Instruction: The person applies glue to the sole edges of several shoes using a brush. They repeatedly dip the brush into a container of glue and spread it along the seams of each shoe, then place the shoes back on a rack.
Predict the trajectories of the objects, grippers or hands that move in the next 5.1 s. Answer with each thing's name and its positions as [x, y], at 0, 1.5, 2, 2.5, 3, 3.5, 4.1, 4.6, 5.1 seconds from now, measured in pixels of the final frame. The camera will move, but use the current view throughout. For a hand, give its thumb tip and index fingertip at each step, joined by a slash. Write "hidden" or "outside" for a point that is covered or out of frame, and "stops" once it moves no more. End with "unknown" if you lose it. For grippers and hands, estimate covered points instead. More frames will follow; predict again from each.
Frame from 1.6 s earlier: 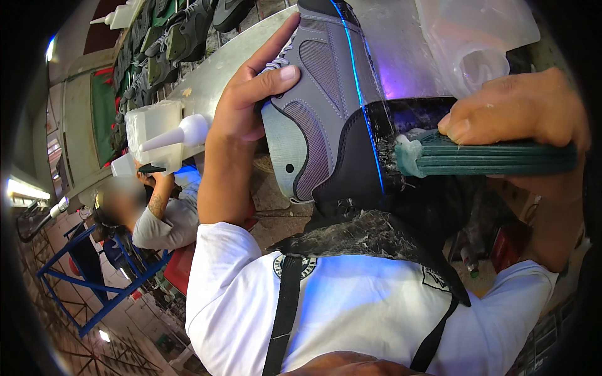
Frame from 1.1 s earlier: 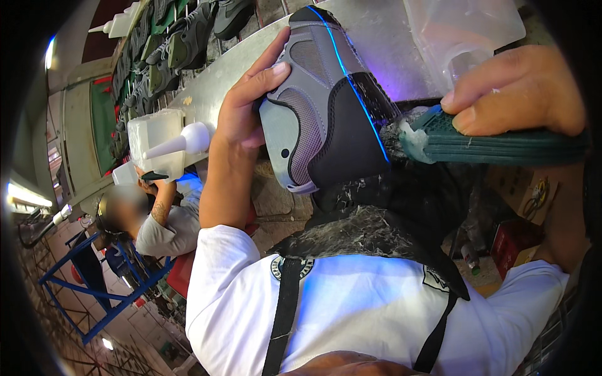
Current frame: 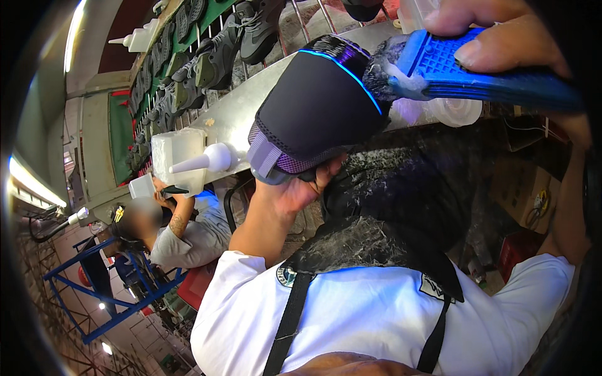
gray and black sneaker: [315, 108] [254, 125] [286, 18] [329, 5] [324, 1] [324, 1] [324, 1] hidden hidden
teal glue brush: [466, 75] [537, 116] [521, 131] [512, 147] [505, 109] [517, 91] [478, 113] hidden hidden
left hand: [283, 125]/[323, 124] [260, 96]/[264, 75] [272, 9]/outside outside [358, 62]/[347, 26] [386, 135]/[384, 104] [418, 157]/[424, 145] outside unknown
right hand: [492, 114]/[466, 99] [553, 124]/[551, 120] [520, 150]/[534, 128] [515, 163]/[521, 143] [528, 117]/[508, 93] [542, 98]/[522, 76] [481, 143]/[492, 118] [492, 113]/[482, 92] [499, 105]/[488, 86]

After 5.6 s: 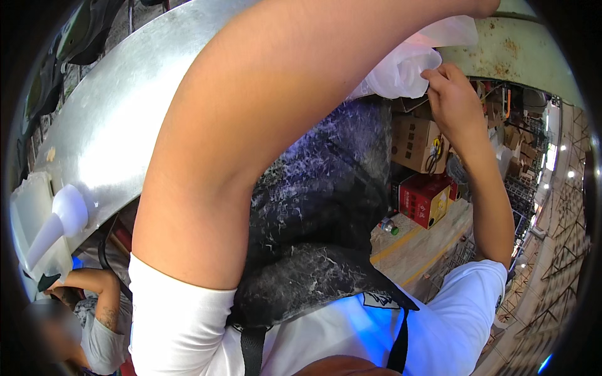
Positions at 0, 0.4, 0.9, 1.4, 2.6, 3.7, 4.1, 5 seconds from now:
scrap of dried glue: hidden hidden hidden hidden [409, 71] [407, 75] [437, 103] [472, 150]
right hand: [431, 84]/[427, 72] [427, 72]/[429, 71] [431, 80]/[433, 78] [420, 81]/[425, 66] [410, 74]/[410, 73] [399, 76]/[408, 73] [445, 108]/[450, 104] [480, 158]/[482, 151]

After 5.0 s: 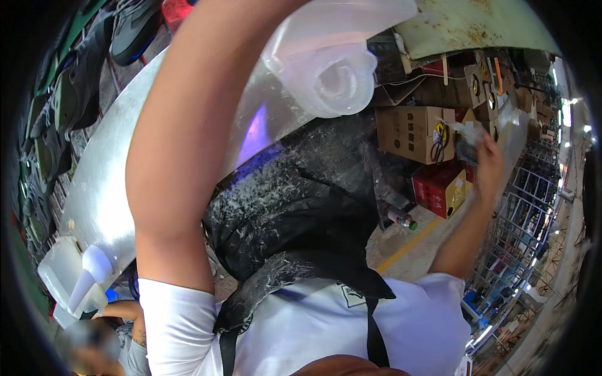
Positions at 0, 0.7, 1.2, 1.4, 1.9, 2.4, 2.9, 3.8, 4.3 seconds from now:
gray and black sneaker: hidden [48, 145] [48, 145] [48, 145] [48, 145] [48, 145] [48, 145] [72, 119] [52, 178]
teal glue brush: hidden hidden hidden hidden hidden hidden [330, 142] [399, 110] [355, 84]
right hand: [478, 139]/[480, 129] [372, 61]/[369, 61] [364, 77]/[366, 70] [364, 81]/[369, 72] [383, 119]/[387, 106] [379, 190]/[384, 181] [334, 149]/[346, 141] [426, 135]/[424, 90] [353, 81]/[354, 61]

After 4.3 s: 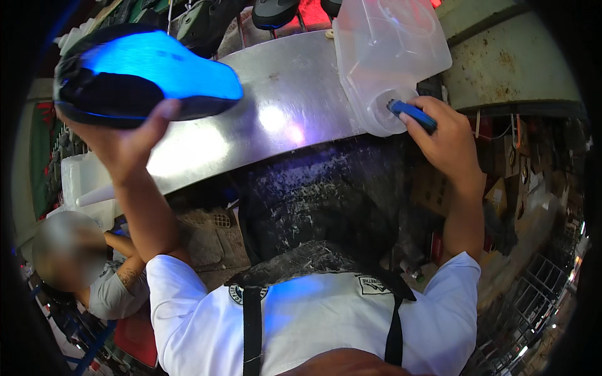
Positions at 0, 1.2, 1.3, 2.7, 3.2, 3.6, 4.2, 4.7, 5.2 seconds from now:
gray and black sneaker: [146, 77] [178, 101] [179, 109] [254, 175] stops
teal glue brush: [412, 114] [409, 116] [408, 115] [321, 163] [324, 149] [326, 134] [333, 110] [329, 161] [342, 196]
left hand: [174, 97]/[108, 44] [240, 140]/[222, 91] [239, 143]/[220, 93] [262, 191]/[234, 205] [271, 193]/[239, 208] [264, 198]/[242, 213] [269, 198]/[247, 215] [261, 195]/[242, 209] [261, 196]/[254, 208]
right hand: [411, 110]/[416, 97] [409, 115]/[408, 106] [410, 117]/[408, 108] [324, 177]/[322, 152] [319, 160]/[320, 139] [318, 141]/[322, 123] [324, 115]/[324, 97] [332, 169]/[330, 155] [343, 209]/[343, 179]

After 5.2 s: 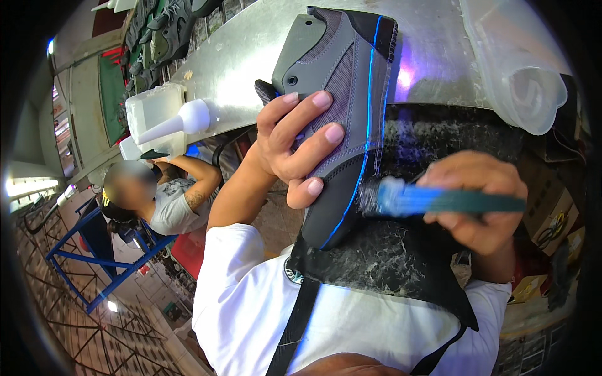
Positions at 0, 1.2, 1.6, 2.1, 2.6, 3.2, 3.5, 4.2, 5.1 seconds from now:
gray and black sneaker: [340, 122] [356, 138] [371, 142] [407, 115] [448, 78] [435, 16] outside outside [330, 29]
teal glue brush: [442, 200] [446, 263] [451, 302] [472, 346] hidden hidden [533, 92] hidden [485, 67]
left hand: [340, 156]/[320, 182] [352, 143]/[348, 157] [361, 122]/[364, 125] [378, 111]/[393, 50] [400, 108]/outside [382, 109]/outside [350, 109]/outside [322, 85]/outside unknown
right hand: [437, 214]/[451, 179] [441, 276]/[453, 243] [446, 319]/[461, 280] [466, 348]/[494, 325] unknown

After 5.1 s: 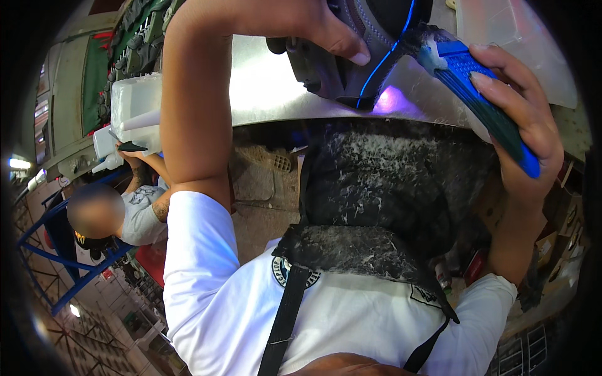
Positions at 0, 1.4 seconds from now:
gray and black sneaker: [362, 47] [330, 33]
teal glue brush: [478, 97] [535, 138]
left hand: [376, 67]/outside [315, 87]/outside
right hand: [485, 113]/[474, 78] [563, 166]/[542, 124]

